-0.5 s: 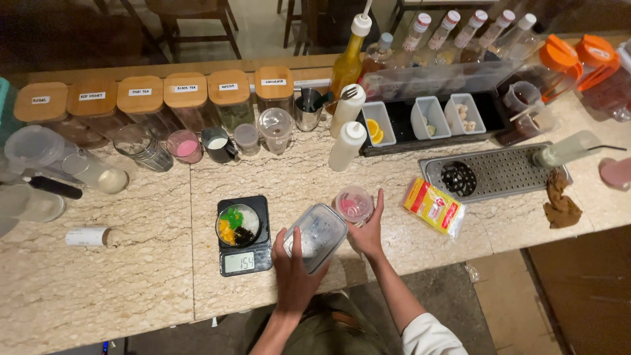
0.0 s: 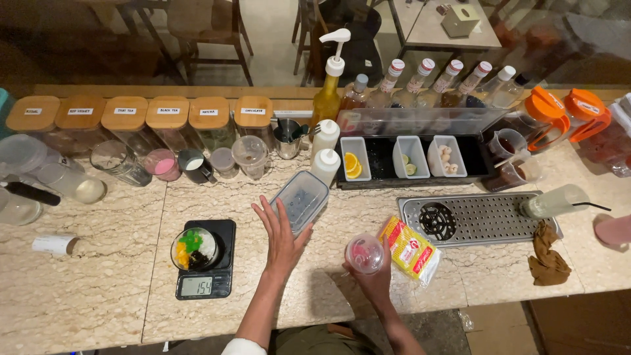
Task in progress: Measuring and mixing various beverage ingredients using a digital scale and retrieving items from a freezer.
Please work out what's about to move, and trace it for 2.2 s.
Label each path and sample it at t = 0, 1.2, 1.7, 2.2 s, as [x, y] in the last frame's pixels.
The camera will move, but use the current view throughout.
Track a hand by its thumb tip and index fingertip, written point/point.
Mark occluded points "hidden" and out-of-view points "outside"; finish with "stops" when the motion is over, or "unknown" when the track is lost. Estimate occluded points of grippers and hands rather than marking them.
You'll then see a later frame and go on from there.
round clear tub of pink topping: [365, 255] [313, 268] [282, 286] [243, 300]
round clear plastic lid: [366, 252] [272, 272] [304, 277] hidden
black fork: [310, 132] [310, 132] [310, 132] [296, 132]
left hand: [312, 225]/[277, 200] [270, 269]/[265, 255] [303, 299]/[288, 272] [269, 303]/[229, 286]
right hand: [345, 264]/[383, 238] [294, 279]/[320, 250] [299, 294]/[298, 240] [295, 133]/[300, 127]

